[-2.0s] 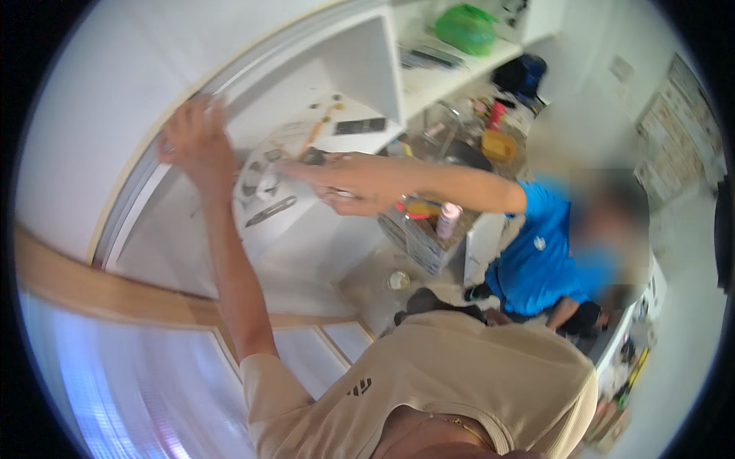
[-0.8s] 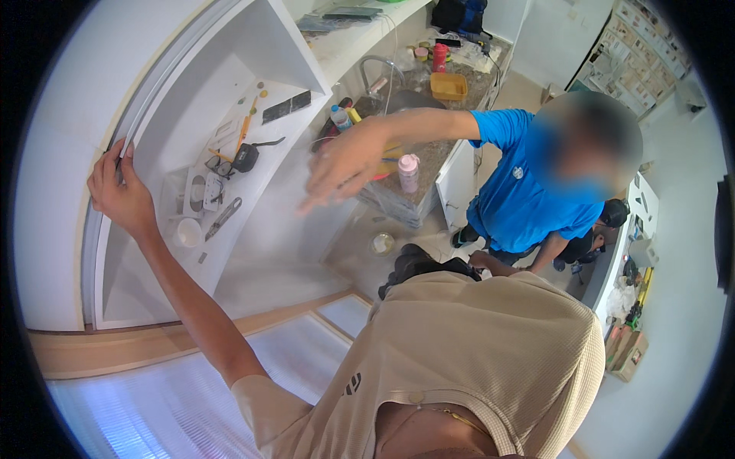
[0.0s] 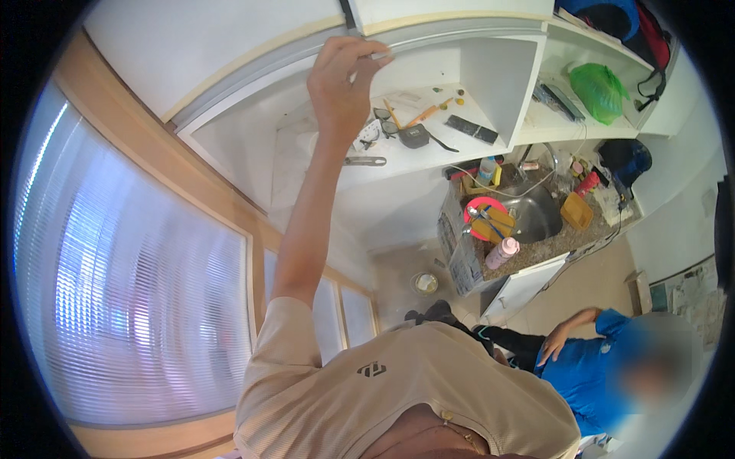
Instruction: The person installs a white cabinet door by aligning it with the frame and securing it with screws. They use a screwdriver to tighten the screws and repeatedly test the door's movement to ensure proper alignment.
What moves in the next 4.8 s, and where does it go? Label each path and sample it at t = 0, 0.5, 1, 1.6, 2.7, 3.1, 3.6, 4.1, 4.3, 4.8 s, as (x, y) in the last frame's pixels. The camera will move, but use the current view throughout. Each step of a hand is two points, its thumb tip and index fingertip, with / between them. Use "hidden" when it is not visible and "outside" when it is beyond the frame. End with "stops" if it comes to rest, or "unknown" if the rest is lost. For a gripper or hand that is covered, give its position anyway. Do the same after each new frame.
white cabinet door with metal handle strip: (448, 9) outside outside outside (627, 74) (648, 94) (650, 107) (659, 95) (654, 79) (655, 77)
stubby black screwdriver: hidden hidden hidden hidden hidden hidden (508, 350) (620, 219) (626, 195) (630, 185)
left hand: (380, 64)/(376, 48) (357, 48)/(373, 34) (363, 44)/(383, 36) (438, 79)/(417, 42) (588, 178)/(588, 127) (613, 186)/(615, 140) (617, 205)/(634, 162) (626, 195)/(651, 167) (591, 192)/(612, 171) (462, 221)/(476, 210)
right hand: (491, 352)/(493, 340) (514, 337)/(519, 328) (531, 332)/(537, 323) (541, 336)/(546, 327) (515, 355)/(520, 349) (504, 360)/(510, 355) (511, 330)/(508, 332) (653, 197)/(666, 180) (657, 172)/(665, 164) (664, 168)/(665, 162)

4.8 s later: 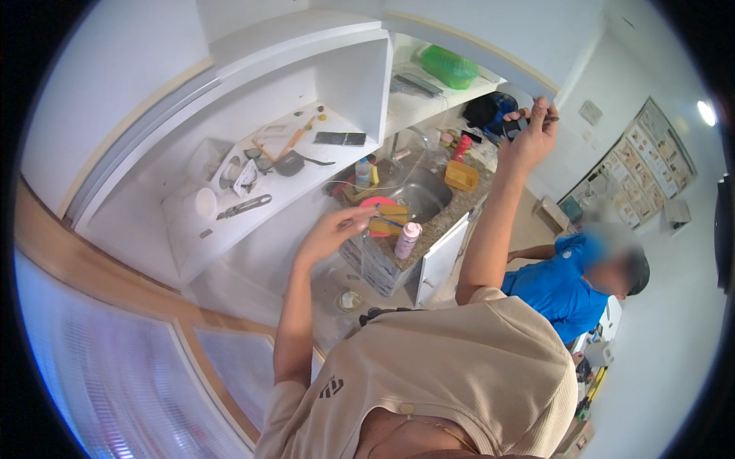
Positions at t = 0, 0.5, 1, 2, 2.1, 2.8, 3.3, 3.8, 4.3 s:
white cabinet door with metal handle strip: (517, 29) (518, 46) outside outside outside (525, 7) (504, 29) (468, 1) (441, 41)
white cabinet door with metal handle strip: (103, 80) (103, 80) (103, 80) (109, 95) (105, 119) (74, 123) (72, 119) (88, 173) (77, 272)
stubby black screwdriver: (514, 127) (492, 144) (517, 125) (507, 114) (506, 120) (511, 135) (509, 137) (512, 133) (512, 124)
left hand: (365, 225)/(373, 210) (326, 266)/(328, 255) (219, 198)/(223, 180) (189, 123)/(170, 104) (187, 122)/(168, 102) (179, 115)/(161, 112) (162, 146)/(146, 147) (153, 214)/(125, 215) (126, 280)/(95, 276)
right hand: (544, 100)/(542, 95) (483, 129)/(533, 110) (506, 110)/(556, 105) (497, 102)/(554, 103) (499, 108)/(555, 104) (502, 124)/(553, 109) (501, 123)/(550, 109) (500, 120)/(551, 110) (500, 117)/(540, 106)

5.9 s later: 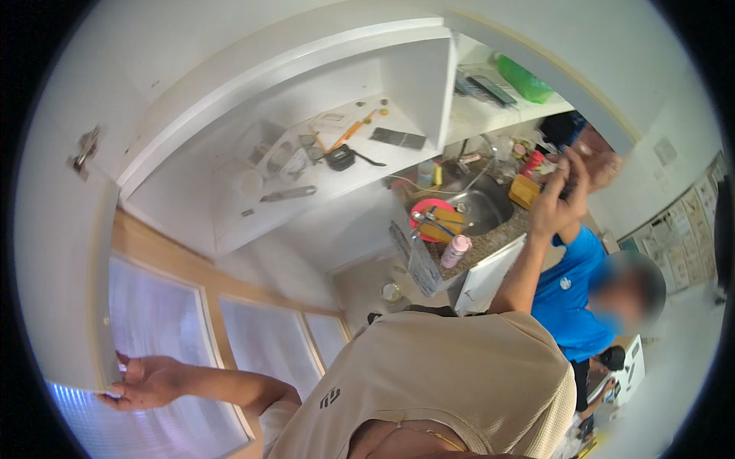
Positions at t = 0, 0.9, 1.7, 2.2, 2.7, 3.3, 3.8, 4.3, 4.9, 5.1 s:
white cabinet door with metal handle strip: (597, 52) (597, 52) (597, 52) (608, 35) (518, 3) (491, 1) (590, 52) (566, 92) (526, 88) (509, 78)
white cabinet door with metal handle strip: (63, 241) (67, 237) (59, 253) (67, 246) (81, 321) (102, 275) (71, 176) (102, 101) (114, 94) (112, 92)
stubby black screwdriver: (568, 187) (618, 245) (595, 224) (629, 204) (618, 179) (613, 153) (570, 184) (550, 189) (528, 181) (517, 178)
left hand: (111, 388)/(93, 385) (117, 394)/(95, 394) (107, 391)/(97, 379) (114, 399)/(94, 377) (146, 387)/(124, 388) (181, 290)/(103, 312) (193, 215)/(125, 226) (233, 148)/(186, 133) (249, 114)/(216, 91) (250, 108)/(222, 84)
right hand: (560, 163)/(565, 150) (645, 232)/(656, 219) (611, 187)/(631, 176) (623, 159)/(652, 154) (616, 141)/(638, 142) (607, 124)/(627, 120) (544, 141)/(587, 131) (509, 137)/(566, 115) (489, 136)/(533, 105) (475, 137)/(518, 99)

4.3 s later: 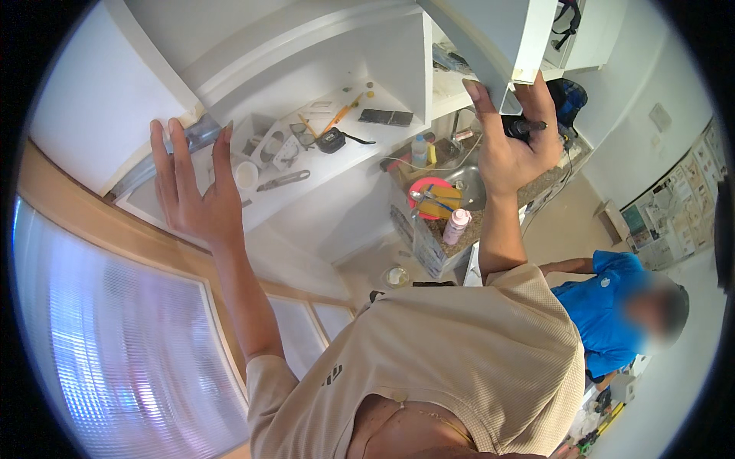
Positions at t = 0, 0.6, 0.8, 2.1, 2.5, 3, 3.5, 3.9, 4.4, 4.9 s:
white cabinet door with metal handle strip: (511, 29) (474, 33) (455, 27) outside outside outside outside outside outside outside
white cabinet door with metal handle strip: (103, 98) (113, 96) (106, 99) (106, 142) (125, 142) (117, 118) (132, 143) (130, 143) (121, 148) (112, 143)
stubby black screwdriver: (520, 127) (496, 122) (484, 119) (452, 116) (443, 113) (383, 92) (314, 96) (283, 86) stops
left hand: (222, 129)/(178, 117) (234, 100)/(203, 82) (236, 95)/(208, 76) (208, 106)/(197, 98) (196, 107)/(191, 105) (206, 99)/(200, 97) (201, 104)/(195, 99) stops
right hand: (472, 84)/(521, 54) (454, 88)/(485, 48) (439, 89)/(468, 45) (413, 90)/(434, 47) (406, 89)/(403, 70) (350, 75)/(343, 61) (294, 78)/(277, 65) (284, 76)/(258, 60) (291, 79)/(254, 56) (297, 82)/(259, 55)

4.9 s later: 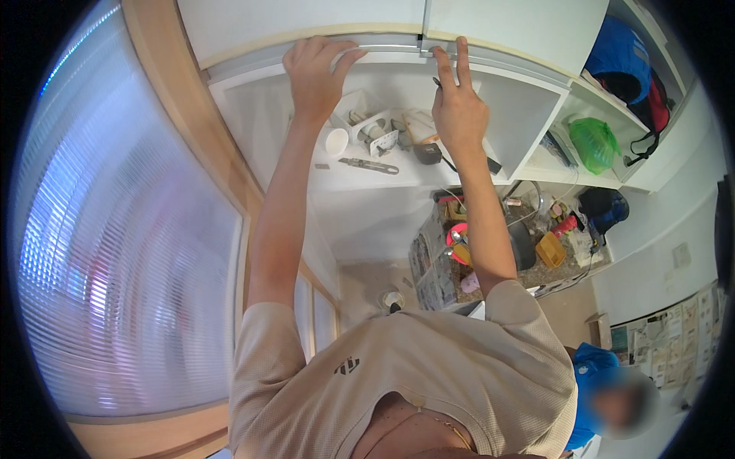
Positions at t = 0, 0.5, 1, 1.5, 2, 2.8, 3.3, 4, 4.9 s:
white cabinet door with metal handle strip: (517, 28) (516, 30) (513, 33) (515, 43) (517, 24) stops
white cabinet door with metal handle strip: (293, 18) (295, 10) (302, 11) (308, 6) outside stops
stubby black screwdriver: (439, 86) (429, 97) (425, 93) (425, 93) (409, 201) hidden hidden hidden hidden
left hand: (359, 54)/(353, 49) (357, 54)/(352, 48) (357, 54)/(352, 47) (358, 53)/(351, 47) (355, 58)/(351, 47) (371, 59)/(360, 47) (404, 64)/(396, 45) (421, 52)/(418, 49) (410, 56)/(406, 52)
right hand: (450, 92)/(438, 51) (440, 104)/(434, 55) (438, 105)/(432, 54) (439, 106)/(431, 55) (406, 200)/(398, 188) (444, 325)/(452, 330) (449, 356)/(454, 357) (458, 344)/(464, 336) (568, 237)/(566, 197)

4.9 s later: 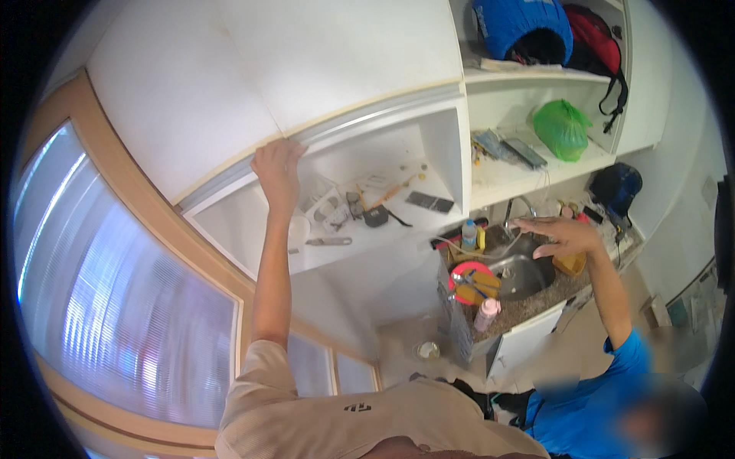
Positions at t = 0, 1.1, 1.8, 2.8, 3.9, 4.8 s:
white cabinet door with metal handle strip: (350, 52) (350, 52) (353, 62) (355, 89) (555, 47) (613, 97)
stubby black screwdriver: hidden hidden hidden hidden (549, 252) (567, 239)
left hand: (301, 150)/(297, 147) (303, 152)/(298, 148) (304, 154)/(298, 152) (315, 163)/(302, 156) (504, 228)/(494, 172) (463, 87)/(497, 84)
right hand: (536, 254)/(519, 210) (451, 149)/(452, 108) (543, 376)/(522, 375) (488, 400)/(489, 403) (538, 220)/(588, 160) (562, 181)/(646, 125)

